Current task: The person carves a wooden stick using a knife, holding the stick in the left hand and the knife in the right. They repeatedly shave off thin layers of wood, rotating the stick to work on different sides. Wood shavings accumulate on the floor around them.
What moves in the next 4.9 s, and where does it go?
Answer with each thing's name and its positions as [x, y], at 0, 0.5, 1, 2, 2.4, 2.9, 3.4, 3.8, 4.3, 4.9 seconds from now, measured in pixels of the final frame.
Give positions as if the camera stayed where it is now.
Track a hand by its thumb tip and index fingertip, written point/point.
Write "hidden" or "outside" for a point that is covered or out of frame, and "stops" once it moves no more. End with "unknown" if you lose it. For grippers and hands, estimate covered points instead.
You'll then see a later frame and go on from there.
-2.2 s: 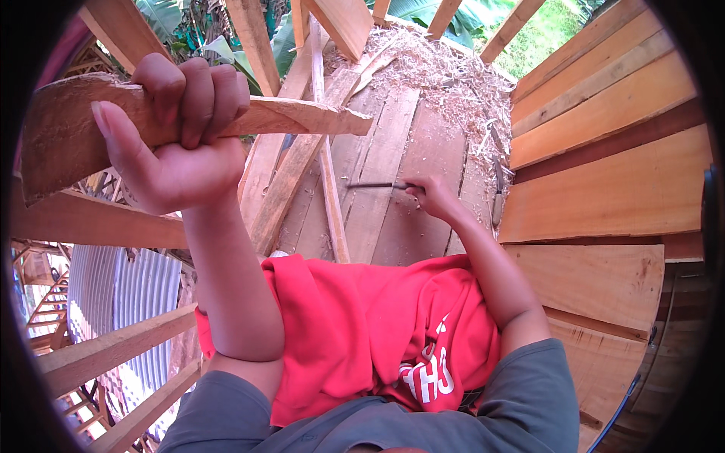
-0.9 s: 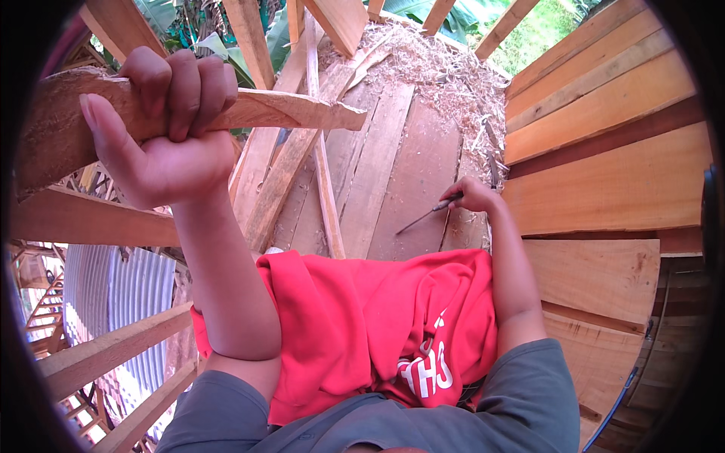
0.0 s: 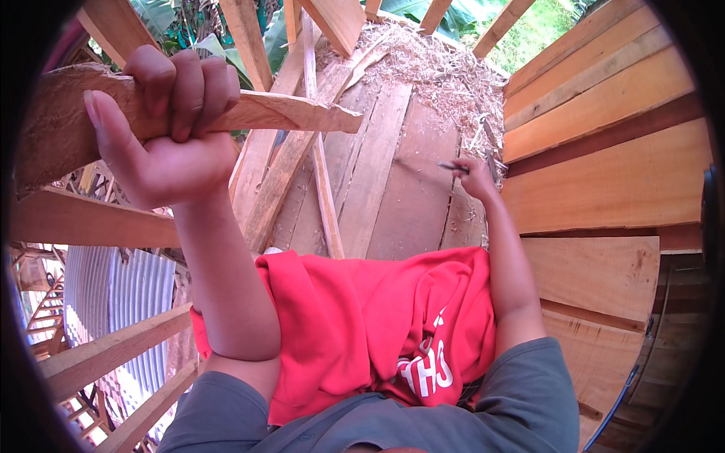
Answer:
carved wooden stick: [249, 110] [252, 111] [258, 114] [399, 143] [395, 142] [384, 142] [394, 142] [407, 147] [400, 144] [388, 137]
knife: [442, 165] [472, 146] [460, 189] [405, 160] [403, 154] [392, 145] [397, 146] [404, 162] [402, 162] [394, 151]
left hand: [82, 108]/[156, 106] [82, 108]/[154, 108] [91, 104]/[163, 110] [278, 67]/[326, 116] [325, 49]/[328, 108] [335, 43]/[324, 108] [352, 57]/[335, 107] [367, 59]/[340, 115] [350, 50]/[329, 106] [333, 51]/[318, 107]
right hand: [455, 176]/[453, 164] [472, 165]/[473, 152] [474, 196]/[464, 184] [412, 162]/[418, 186] [414, 161]/[422, 185] [403, 155]/[411, 181] [406, 152]/[417, 179] [407, 158]/[413, 185] [407, 157]/[409, 179] [404, 160]/[406, 186]

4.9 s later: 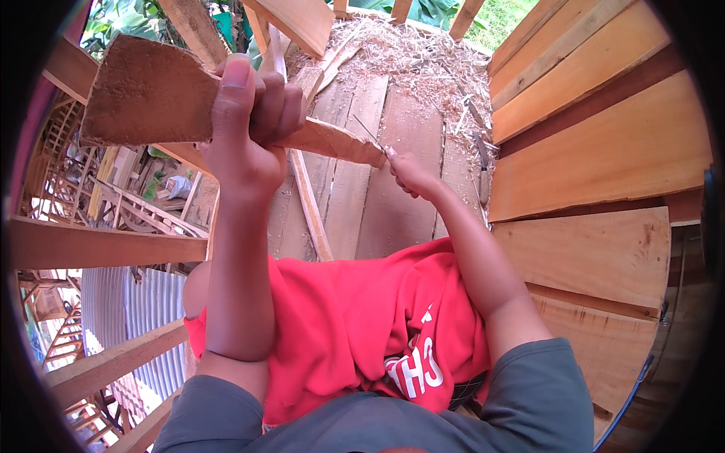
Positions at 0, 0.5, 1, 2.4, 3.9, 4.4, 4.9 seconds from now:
left hand: [233, 66]/[239, 119] [236, 48]/[234, 106] [236, 56]/[239, 108] [247, 47]/[255, 105] [258, 48]/[259, 106] [268, 83]/[253, 123] [274, 99]/[250, 131]
right hand: [390, 153]/[395, 179] [396, 155]/[399, 171] [386, 157]/[391, 161] [399, 161]/[404, 164] [391, 160]/[395, 163] [388, 160]/[388, 161] [388, 155]/[390, 155]

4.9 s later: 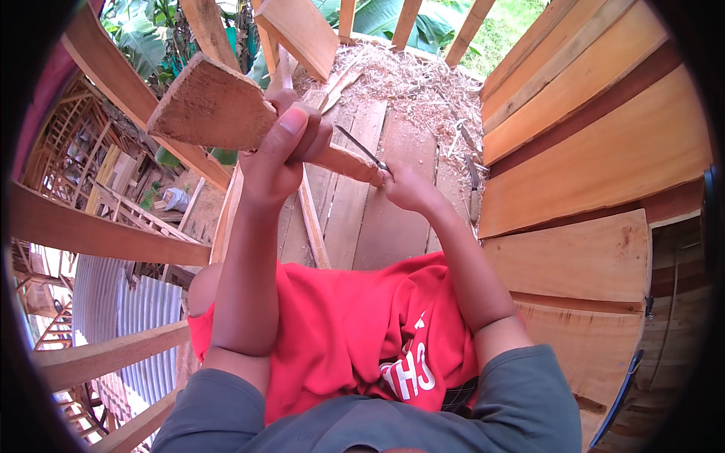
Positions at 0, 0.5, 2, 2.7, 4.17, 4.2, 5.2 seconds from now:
knife: [372, 156] [383, 147] [384, 160] [384, 156] [388, 163] [384, 151] [392, 170]
left hand: [299, 116]/[276, 142] [300, 107]/[278, 135] [310, 93]/[297, 124] [295, 102]/[282, 130] [309, 105]/[292, 131] [306, 106]/[289, 132] [326, 116]/[296, 138]
right hand: [384, 174]/[386, 175] [393, 164]/[395, 168] [393, 179]/[401, 180] [389, 171]/[397, 173] [391, 173]/[394, 186] [393, 163]/[395, 177] [402, 178]/[406, 185]

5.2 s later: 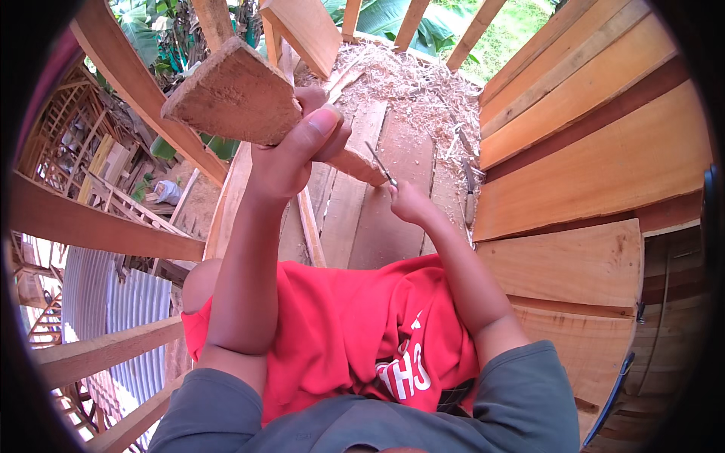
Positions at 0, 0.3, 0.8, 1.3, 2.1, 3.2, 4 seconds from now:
carved wooden stick: [346, 160] [342, 159] [339, 158] [335, 154] [335, 157] [327, 153] [195, 144]
knife: [384, 170] [382, 166] [376, 163] [376, 158] [376, 156] [382, 181] [387, 212]
left hand: [328, 115]/[296, 136] [326, 111]/[295, 136] [323, 105]/[297, 131] [317, 98]/[290, 128] [314, 102]/[291, 129] [286, 109]/[259, 136] [102, 139]/[118, 171]
right hand: [394, 178]/[398, 185] [385, 179]/[388, 185] [385, 174]/[390, 181] [381, 173]/[390, 176] [381, 174]/[389, 176] [389, 201]/[392, 200] [404, 212]/[402, 201]

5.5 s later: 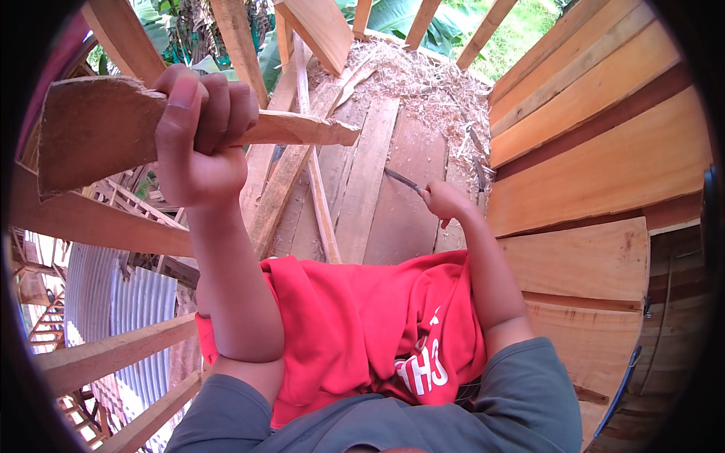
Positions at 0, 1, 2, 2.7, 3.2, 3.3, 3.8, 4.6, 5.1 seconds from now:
carved wooden stick: [266, 127] [319, 136] [326, 134] [350, 125] [350, 126] [353, 126] [357, 126] [344, 129] [324, 132]
knife: [412, 186] [402, 165] [423, 169] [441, 117] [425, 156] [429, 148] [431, 139] [438, 144] [452, 146]
left hand: [186, 85]/[185, 128] [290, 72]/[273, 104] [311, 71]/[300, 97] [320, 77]/[287, 105] [317, 74]/[285, 105] [320, 74]/[291, 103] [325, 74]/[295, 103] [313, 69]/[289, 101] [292, 70]/[272, 103]
right hand: [423, 192]/[431, 203] [406, 173]/[409, 178] [433, 171]/[432, 164] [444, 130]/[448, 128] [435, 153]/[443, 161] [438, 149]/[448, 158] [448, 130]/[452, 133] [443, 154]/[450, 153] [460, 153]/[462, 153]

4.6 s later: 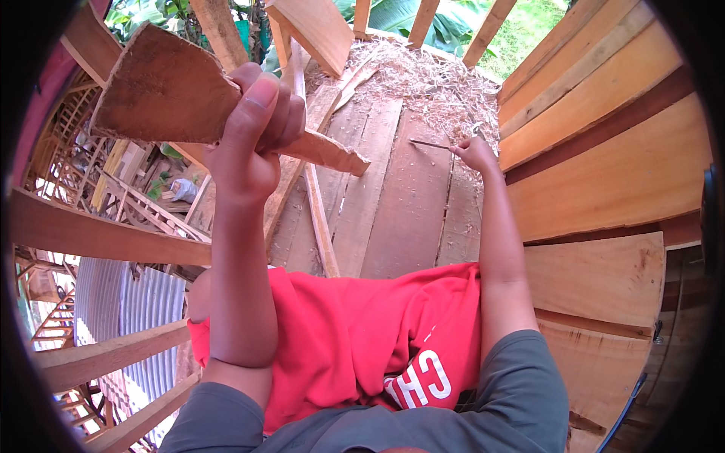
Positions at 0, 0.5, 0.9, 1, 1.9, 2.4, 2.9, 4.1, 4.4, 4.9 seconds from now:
carved wooden stick: [308, 146] [288, 151] [207, 146] [188, 152] [206, 148] [224, 149] [283, 151] [300, 138] [309, 140] hidden
knife: [444, 147] [459, 148] [395, 219] [411, 156] [448, 191] [449, 158] [444, 156] [392, 139] [396, 124] [382, 157]
left hand: [268, 84]/[248, 121] [248, 86]/[234, 122] [131, 112]/[144, 155] [107, 123]/[124, 168] [139, 103]/[147, 147] [164, 98]/[169, 135] [250, 80]/[241, 112] [238, 79]/[235, 121] [247, 91]/[239, 130] unknown
right hand: [450, 157]/[457, 156] [468, 156]/[471, 155] [415, 208]/[411, 203] [416, 173]/[419, 168] [456, 188]/[454, 181] [457, 170]/[460, 168] [454, 164]/[453, 160] [415, 143]/[410, 136] [413, 137]/[412, 131] [399, 160]/[395, 154]

